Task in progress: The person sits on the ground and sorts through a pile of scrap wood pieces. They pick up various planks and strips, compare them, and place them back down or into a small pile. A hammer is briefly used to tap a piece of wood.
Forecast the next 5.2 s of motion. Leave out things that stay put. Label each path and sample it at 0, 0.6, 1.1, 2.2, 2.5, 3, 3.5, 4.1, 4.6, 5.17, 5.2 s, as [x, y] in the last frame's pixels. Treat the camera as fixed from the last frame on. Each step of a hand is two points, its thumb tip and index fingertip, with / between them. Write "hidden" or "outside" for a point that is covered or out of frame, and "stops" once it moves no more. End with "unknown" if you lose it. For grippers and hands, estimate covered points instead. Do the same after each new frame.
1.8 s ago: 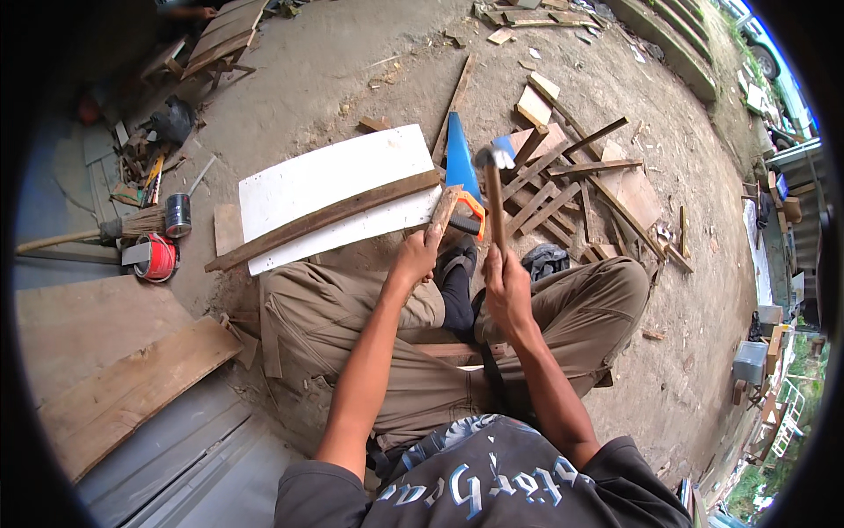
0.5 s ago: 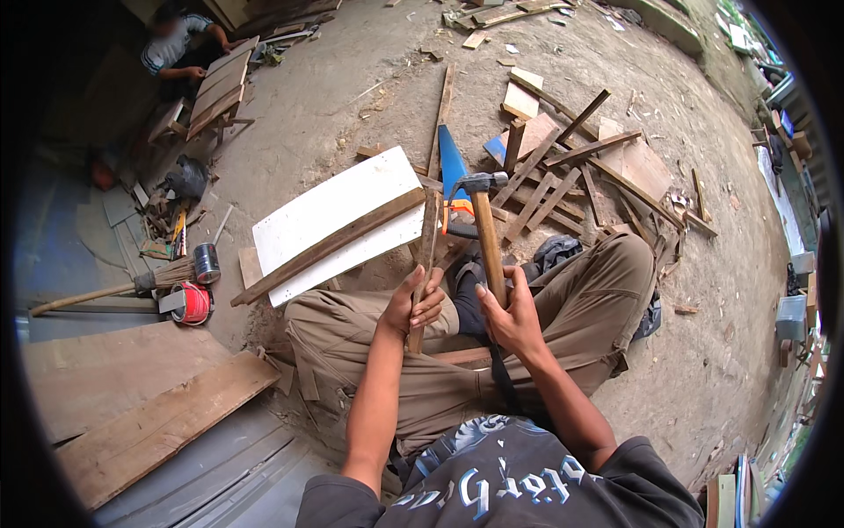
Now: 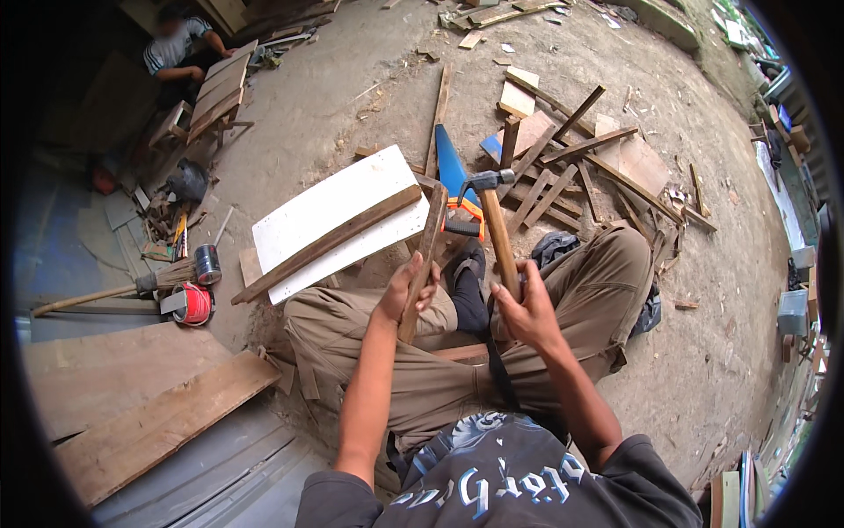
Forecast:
claw hammer with wooden handle: [497, 231] [513, 260] [523, 289] [479, 272] [500, 210] [488, 263] [535, 288] [558, 277] [562, 278] [548, 259] [545, 258]
short wood strip: [422, 261] [405, 267] [414, 273] [435, 234] [455, 226] [411, 153] [502, 183] [476, 237] [471, 192] [456, 125] [456, 125]
left hand: [417, 251]/[432, 277] [400, 300]/[399, 284] [395, 291]/[383, 280] [408, 251]/[397, 274] [433, 247]/[446, 277] [463, 205]/[462, 208] [543, 234]/[538, 242] [487, 250]/[487, 259] [478, 207]/[475, 204] [406, 213]/[386, 191] [406, 215]/[383, 192]
right hand: [496, 286]/[509, 276] [561, 322]/[556, 295] [573, 348]/[564, 333] [501, 301]/[503, 324] [492, 261]/[495, 282] [491, 313]/[496, 308] [526, 309]/[527, 326] [540, 299]/[541, 317] [538, 296]/[542, 311] [529, 287]/[525, 299] [523, 287]/[522, 299]

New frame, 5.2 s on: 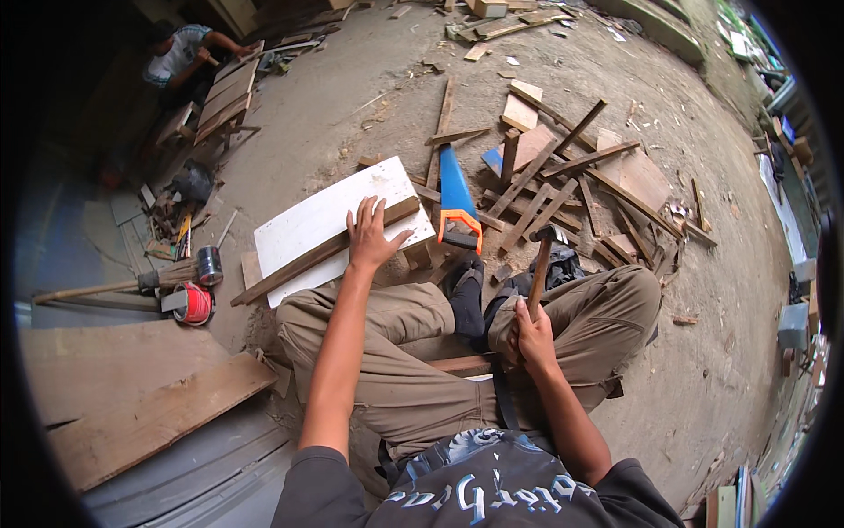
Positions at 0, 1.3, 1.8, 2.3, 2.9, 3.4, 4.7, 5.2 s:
claw hammer with wooden handle: [539, 271] [526, 257] stops
hand saw with blue blade and orange handle: [455, 197] [455, 197] [453, 194] [466, 183] [454, 211] [452, 210] [445, 215] [438, 226]
left hand: [403, 226]/[382, 203] [419, 221]/[408, 204] [420, 223]/[408, 207] [422, 219]/[412, 203] [418, 217]/[416, 204] stops
right hand: [517, 300]/[515, 311] [481, 245]/[491, 228] [455, 250]/[454, 237] [469, 207]/[482, 214] [469, 259]/[470, 270] [484, 257]/[471, 280] [470, 269]/[466, 285] [461, 277]/[467, 296]

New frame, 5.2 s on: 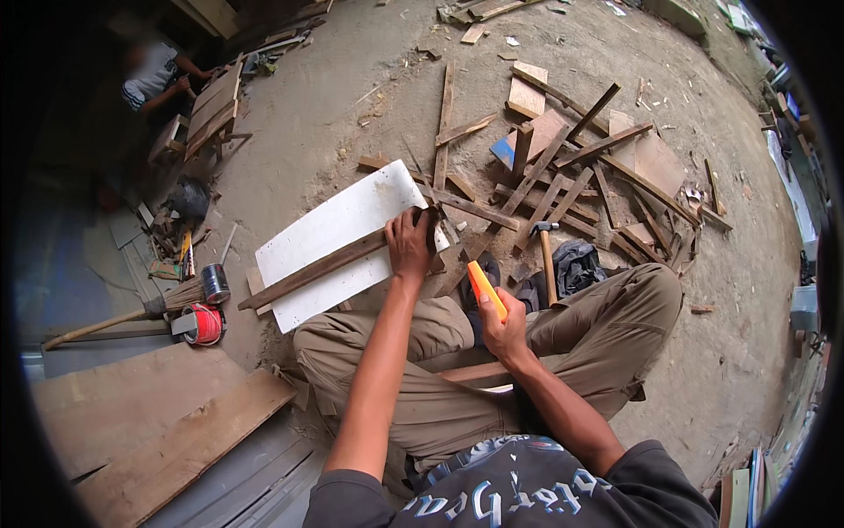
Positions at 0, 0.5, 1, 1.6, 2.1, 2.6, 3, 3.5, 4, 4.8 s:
hand saw with blue blade and orange handle: [456, 243] [449, 233] [447, 230] [435, 226] [437, 232] [432, 229] [441, 233] [455, 226] [464, 254] [434, 232]

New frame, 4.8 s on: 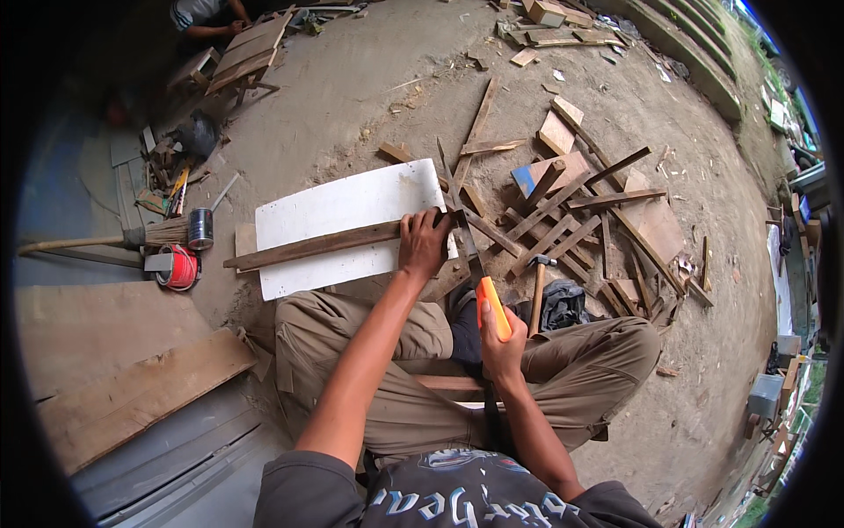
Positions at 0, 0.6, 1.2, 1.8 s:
hand saw with blue blade and orange handle: [468, 244] [470, 275] [471, 254] [482, 297]
right hand: [486, 309]/[487, 331] [484, 335]/[487, 355] [488, 322]/[488, 342] [495, 356]/[494, 373]

